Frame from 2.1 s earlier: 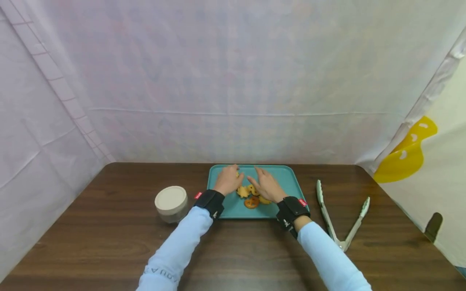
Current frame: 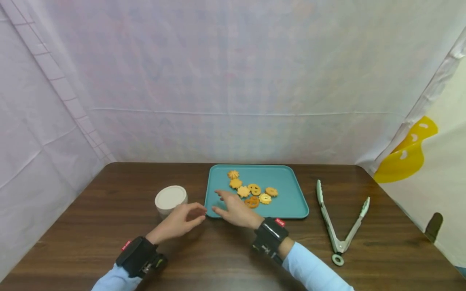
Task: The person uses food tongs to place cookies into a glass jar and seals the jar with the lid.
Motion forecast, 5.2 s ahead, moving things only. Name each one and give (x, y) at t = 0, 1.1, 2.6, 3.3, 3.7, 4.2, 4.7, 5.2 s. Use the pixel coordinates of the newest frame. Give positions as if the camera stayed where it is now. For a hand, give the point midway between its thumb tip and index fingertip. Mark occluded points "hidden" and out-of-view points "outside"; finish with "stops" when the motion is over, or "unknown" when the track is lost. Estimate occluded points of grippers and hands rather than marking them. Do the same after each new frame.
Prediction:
clear glass jar: (173, 210) (174, 213) (190, 218) (221, 226) (237, 232) (247, 237) (250, 241) (251, 238)
white round jar lid: (171, 198) (172, 199) (187, 204) (220, 214) (236, 220) (247, 226) (250, 232) (251, 228)
left hand: (205, 213) (161, 214) (188, 206) (221, 214) (234, 220) (247, 227) (250, 234) (250, 231)
right hand: (212, 198) (180, 204) (190, 206) (221, 214) (234, 221) (244, 227) (248, 234) (250, 228)

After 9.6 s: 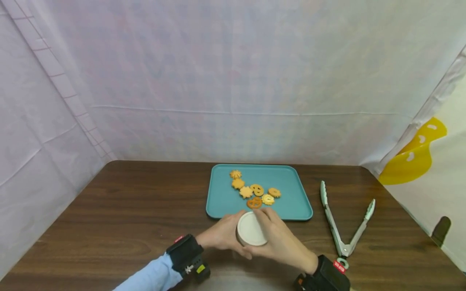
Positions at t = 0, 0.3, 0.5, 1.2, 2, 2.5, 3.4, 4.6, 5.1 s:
white round jar lid: (253, 228) (254, 229) (254, 229) (252, 228) (253, 229) (251, 229) (260, 222) (302, 231) (303, 233)
right hand: (245, 227) (245, 229) (245, 228) (246, 228) (245, 228) (243, 226) (250, 220) (293, 228) (294, 233)

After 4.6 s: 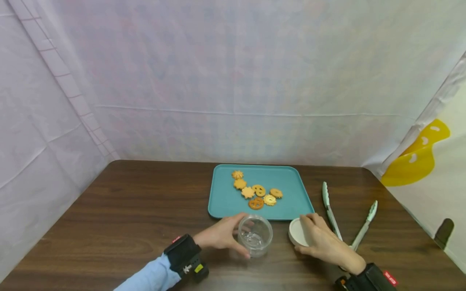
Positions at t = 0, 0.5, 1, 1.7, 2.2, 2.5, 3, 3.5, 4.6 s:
metal tongs with mint tips: (347, 229) (347, 229) (347, 229) (347, 229) (347, 228) (348, 225) (330, 202) (325, 198) (322, 198)
right hand: (295, 229) (296, 233) (312, 214) (340, 216) (343, 214) (345, 212) (332, 199) (322, 198) (318, 200)

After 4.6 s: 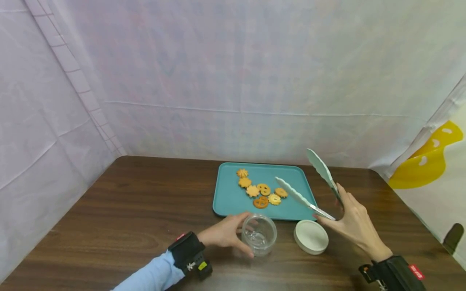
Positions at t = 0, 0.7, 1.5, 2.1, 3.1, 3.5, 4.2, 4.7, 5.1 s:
metal tongs with mint tips: (328, 200) (326, 211) (319, 212) (325, 210) (322, 205) (323, 204) (329, 207) (326, 215) (319, 229)
golden oval cookie: (281, 192) (281, 192) (280, 192) (284, 189) (286, 189) (286, 188) (287, 187) (275, 199) (264, 222)
right hand: (323, 201) (319, 209) (311, 211) (317, 208) (316, 203) (317, 202) (323, 206) (320, 216) (312, 229)

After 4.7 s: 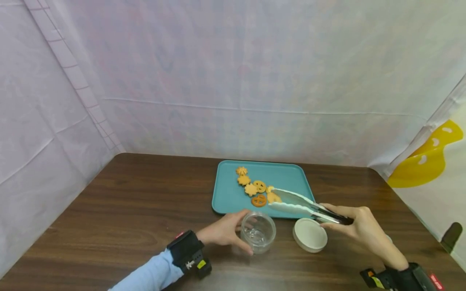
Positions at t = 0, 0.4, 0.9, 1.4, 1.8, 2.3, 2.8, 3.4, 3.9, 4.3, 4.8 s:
metal tongs with mint tips: (325, 214) (318, 228) (314, 229) (314, 229) (314, 230) (315, 225) (320, 208) (319, 206) (315, 205) stops
golden oval cookie: (274, 198) (263, 220) (260, 224) (260, 222) (259, 223) (257, 234) stops
right hand: (319, 215) (311, 228) (306, 230) (306, 230) (306, 232) (308, 225) (314, 209) (312, 207) (309, 204) stops

